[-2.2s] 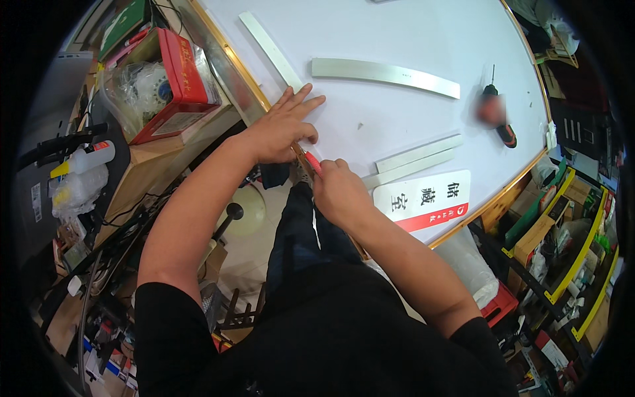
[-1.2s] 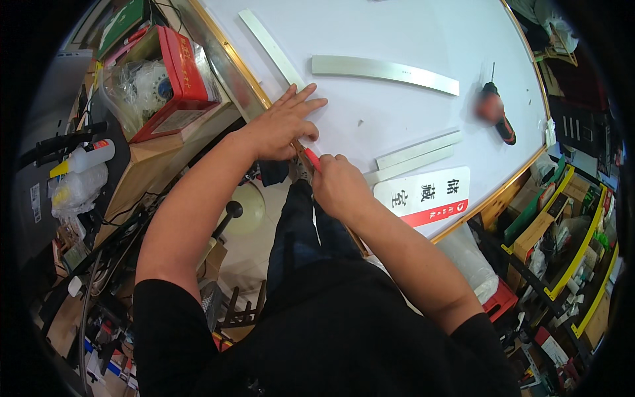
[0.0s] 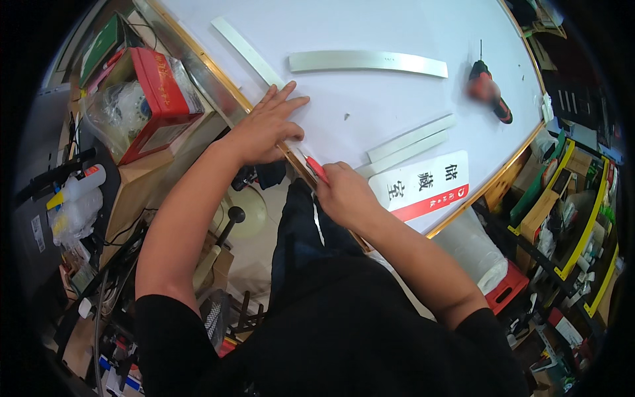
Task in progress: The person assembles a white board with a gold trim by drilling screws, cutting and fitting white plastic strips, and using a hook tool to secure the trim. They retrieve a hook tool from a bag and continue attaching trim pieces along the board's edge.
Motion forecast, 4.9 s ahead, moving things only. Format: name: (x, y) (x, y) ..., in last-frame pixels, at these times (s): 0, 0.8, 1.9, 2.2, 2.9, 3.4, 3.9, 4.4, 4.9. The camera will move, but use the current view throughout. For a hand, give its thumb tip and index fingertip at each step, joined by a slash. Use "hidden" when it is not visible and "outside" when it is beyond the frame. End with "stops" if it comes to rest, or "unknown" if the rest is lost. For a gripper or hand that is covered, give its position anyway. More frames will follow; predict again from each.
red hook knife: (319, 172) (304, 160) (324, 186) (338, 204) (346, 214) (348, 215) (324, 181) (303, 161) (302, 160)
wide white plastic strip: (298, 150) (294, 145) (313, 168) (314, 168) (314, 169) (314, 169) (300, 151) stops
left hand: (280, 148)/(297, 138) (280, 149)/(296, 139) (289, 164)/(308, 157) (291, 163)/(307, 157) (290, 163)/(307, 158) (291, 162)/(307, 158) (276, 151)/(311, 126) (279, 152)/(318, 124) (286, 150)/(297, 144)
right hand: (321, 180)/(326, 177) (309, 171)/(315, 168) (329, 194)/(334, 193) (342, 210)/(345, 209) (350, 222)/(353, 220) (352, 223)/(355, 221) (328, 190)/(332, 186) (308, 173)/(314, 171) (307, 176)/(315, 173)

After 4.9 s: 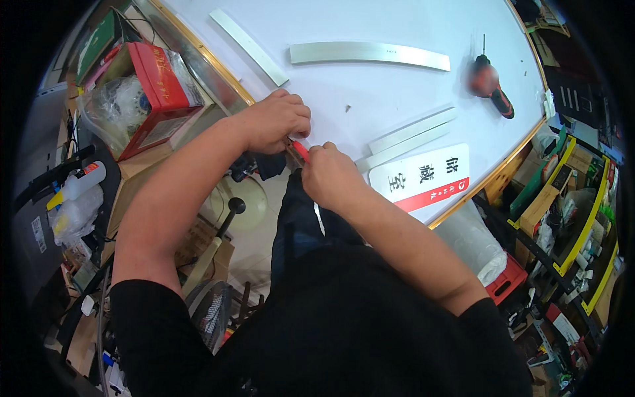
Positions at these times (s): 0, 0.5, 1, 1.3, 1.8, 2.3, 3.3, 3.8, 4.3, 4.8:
red hook knife: (303, 152) (316, 168) (330, 187) (331, 188) (327, 189) (340, 202) (330, 174) (302, 154) (300, 152) (312, 166)
wide white plastic strip: (302, 141) (304, 146) (304, 148) (314, 157) (321, 171) (323, 172) (300, 143) (297, 138) (303, 141) (305, 148)
left hand: (287, 141)/(298, 136) (281, 140)/(298, 135) (279, 141)/(297, 134) (290, 148)/(303, 145) (297, 165)/(318, 163) (297, 167)/(316, 163) (284, 154)/(330, 109) (279, 144)/(325, 108) (286, 146)/(309, 135) (283, 146)/(299, 139)
right hand: (308, 167)/(316, 165) (322, 180)/(328, 179) (335, 195)/(340, 195) (336, 199)/(341, 198) (335, 202)/(339, 200) (345, 213)/(349, 212) (334, 184)/(337, 179) (309, 168)/(314, 166) (308, 168)/(314, 165) (318, 182)/(324, 179)

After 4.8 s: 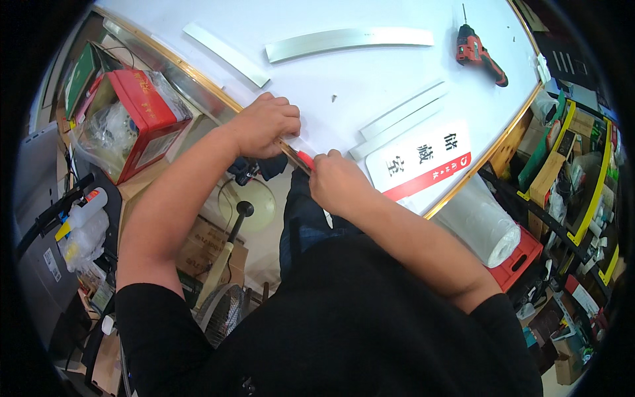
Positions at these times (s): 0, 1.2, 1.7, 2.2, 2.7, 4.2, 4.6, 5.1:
red hook knife: (308, 161) (341, 194) (317, 159) (294, 147) (292, 146) (343, 195) (308, 162) (291, 147)
wide white plastic strip: (298, 144) (305, 152) (291, 138) (287, 134) (293, 137) (303, 148) (291, 138) (289, 134)
left hand: (276, 145)/(291, 135) (274, 142)/(289, 135) (271, 152)/(302, 112) (271, 143)/(287, 125) (277, 143)/(292, 136) (270, 143)/(289, 133) (277, 157)/(304, 108) (280, 154)/(307, 112)
right hand: (315, 176)/(321, 172) (350, 206)/(353, 206) (324, 172)/(328, 169) (304, 161)/(310, 159) (304, 165)/(307, 161) (351, 207)/(354, 206) (319, 176)/(324, 172) (301, 162)/(308, 158)

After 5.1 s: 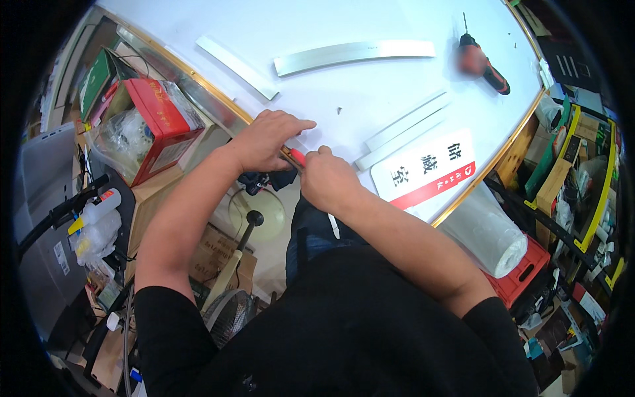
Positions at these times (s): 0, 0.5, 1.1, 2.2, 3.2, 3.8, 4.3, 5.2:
red hook knife: (299, 158) (298, 156) (342, 198) (364, 186) (338, 164) (393, 128) (398, 133) (398, 133)
wide white plastic strip: (297, 145) (305, 155) (315, 166) (314, 166) (316, 156) (329, 169) (348, 169) (359, 145)
left hand: (288, 164)/(314, 124) (291, 162)/(306, 147) (285, 160)/(302, 148) (295, 165)/(302, 149) (266, 139)/(257, 133) (330, 167)/(329, 162) (347, 169)/(347, 161) (329, 167)/(332, 157)
right hand: (308, 172)/(315, 169) (306, 174)/(312, 168) (352, 211)/(354, 209) (362, 196)/(368, 195) (336, 184)/(349, 180) (389, 141)/(399, 126) (362, 177)/(358, 175) (369, 162)/(366, 162)

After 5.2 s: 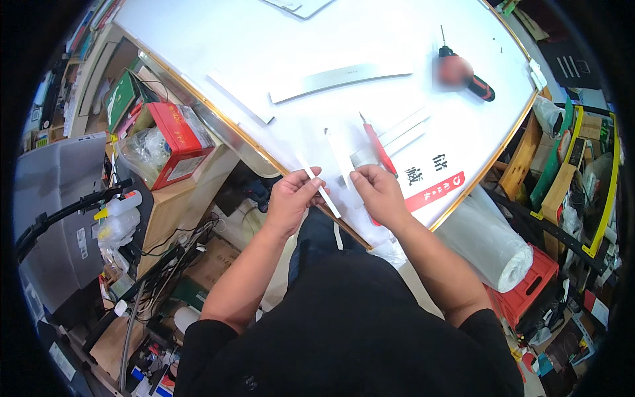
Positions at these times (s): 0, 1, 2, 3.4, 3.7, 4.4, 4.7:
wide white plastic strip: (343, 161) (338, 140) stops
thin white plastic strip: (319, 187) (295, 171) (290, 173) (290, 173) (290, 172) (308, 186) (315, 194)
left hand: (316, 180)/(320, 172) (269, 177)/(265, 171) (271, 171)/(279, 163) (271, 169)/(278, 162) (271, 171)/(278, 162) (276, 178)/(284, 170) (288, 186)/(296, 181)
right hand: (351, 174)/(352, 175) (312, 188)/(313, 183) (310, 195)/(309, 192) (307, 194)/(304, 188) (303, 197)/(304, 190) (328, 217)/(329, 210) (332, 220)/(334, 218)

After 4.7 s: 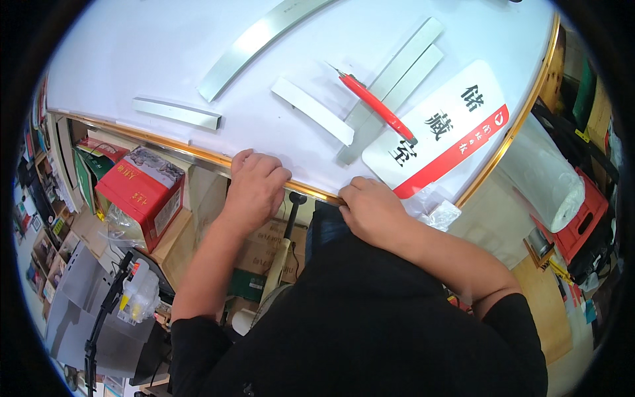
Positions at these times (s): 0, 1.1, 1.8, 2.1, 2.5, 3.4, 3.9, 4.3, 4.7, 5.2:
wide white plastic strip: (314, 110) (314, 110) (314, 110) (314, 110) (314, 110) (314, 110) (307, 104) (297, 121) (284, 114) (292, 96)
thin white plastic strip: (313, 187) (316, 187) (324, 182) (330, 179) (343, 169) (334, 174) (313, 32) stops
left hand: (280, 183)/(285, 175) (292, 186)/(298, 179) (285, 183)/(290, 174) (293, 197)/(300, 176) (281, 197)/(289, 182) (295, 208)/(275, 193) (281, 180)/(265, 175) (283, 175)/(271, 171) (297, 188)/(285, 181) (325, 222)/(313, 214)
right hand: (345, 206)/(348, 201) (338, 202)/(336, 193) (361, 197)/(363, 190) (365, 198)/(370, 194) (375, 201)/(378, 193) (380, 191)/(383, 186) (337, 135)/(337, 109) (328, 144)/(316, 116) (315, 169)/(305, 127) (401, 204)/(402, 185)

